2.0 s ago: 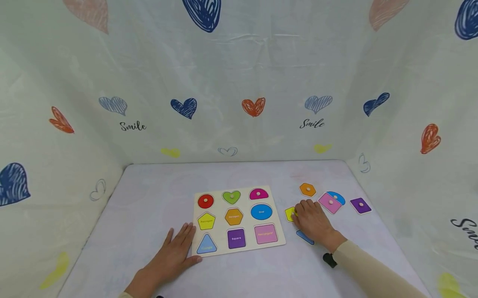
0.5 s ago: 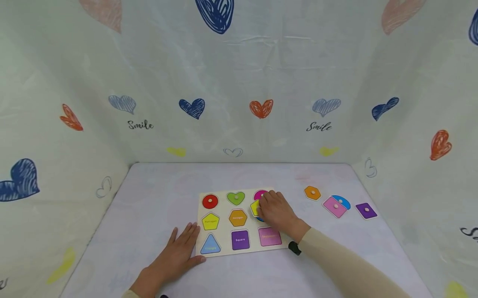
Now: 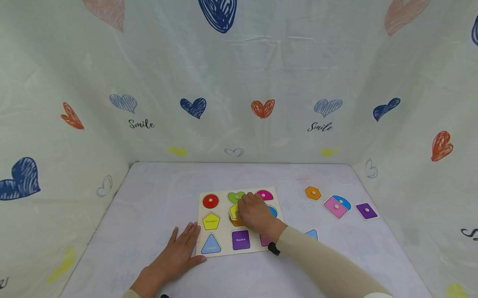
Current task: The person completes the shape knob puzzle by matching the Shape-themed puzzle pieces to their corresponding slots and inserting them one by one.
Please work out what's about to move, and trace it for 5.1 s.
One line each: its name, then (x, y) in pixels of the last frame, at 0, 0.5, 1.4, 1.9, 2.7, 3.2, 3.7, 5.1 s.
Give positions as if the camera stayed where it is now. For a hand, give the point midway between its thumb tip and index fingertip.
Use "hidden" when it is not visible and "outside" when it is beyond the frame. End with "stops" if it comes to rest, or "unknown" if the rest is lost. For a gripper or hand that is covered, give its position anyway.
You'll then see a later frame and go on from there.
yellow pentagon puzzle piece: (237, 212) (219, 219) (211, 220) stops
right hand: (238, 212) (218, 218) (208, 218) (207, 219) (207, 219) (214, 213) (239, 208) (319, 192)

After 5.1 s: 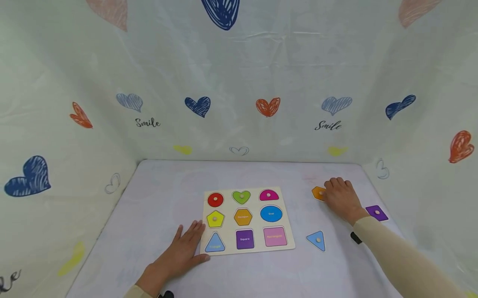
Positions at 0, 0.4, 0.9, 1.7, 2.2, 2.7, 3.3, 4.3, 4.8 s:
orange hexagon puzzle piece: (319, 193) (319, 193) (319, 193) (316, 195) (309, 194) (300, 193) (285, 197) (259, 208) (248, 214)
right hand: (326, 193) (325, 195) (324, 196) (319, 198) (312, 195) (302, 195) (287, 198) (260, 210) (250, 215)

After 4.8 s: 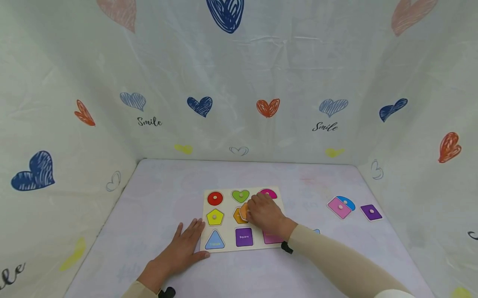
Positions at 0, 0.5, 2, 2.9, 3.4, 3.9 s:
right hand: (249, 213) (243, 214) (240, 215) (253, 205) (272, 200) (295, 195)

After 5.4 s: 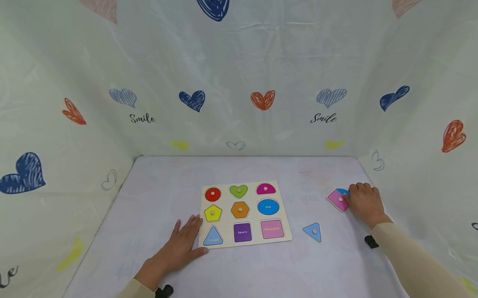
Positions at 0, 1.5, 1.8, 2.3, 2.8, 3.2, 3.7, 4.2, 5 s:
blue oval puzzle piece: (346, 195) (324, 181) (306, 184) (285, 196) (270, 206) stops
right hand: (350, 198) (328, 184) (311, 186) (287, 197) (272, 206) (269, 208) stops

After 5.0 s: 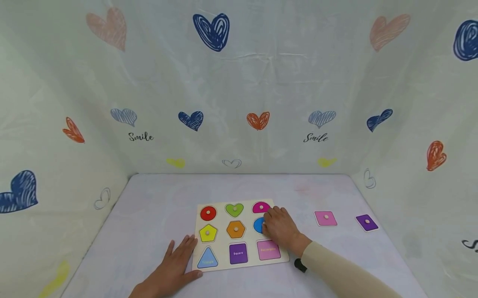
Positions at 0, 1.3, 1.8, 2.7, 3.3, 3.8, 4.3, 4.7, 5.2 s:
light blue triangle puzzle piece: (310, 250) (310, 250) (310, 250) (311, 249) (310, 245) (307, 241) (296, 233) (277, 229) (258, 231)
right hand: (263, 226) (281, 223) (301, 233) (313, 250) (312, 246) (311, 242) (298, 234) (281, 232) (260, 233)

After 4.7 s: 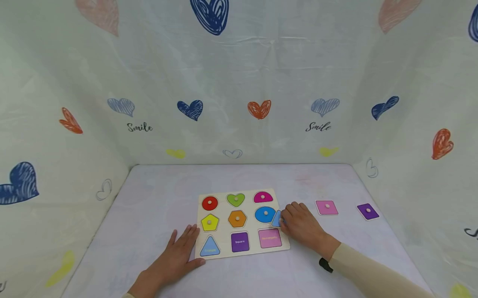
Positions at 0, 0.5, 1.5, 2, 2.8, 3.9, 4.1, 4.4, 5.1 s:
light blue triangle puzzle piece: (279, 219) (259, 221) (224, 234) (211, 245) stops
right hand: (282, 223) (261, 223) (223, 235) (210, 243) (205, 247) (207, 243) (210, 239) (219, 230) (248, 216)

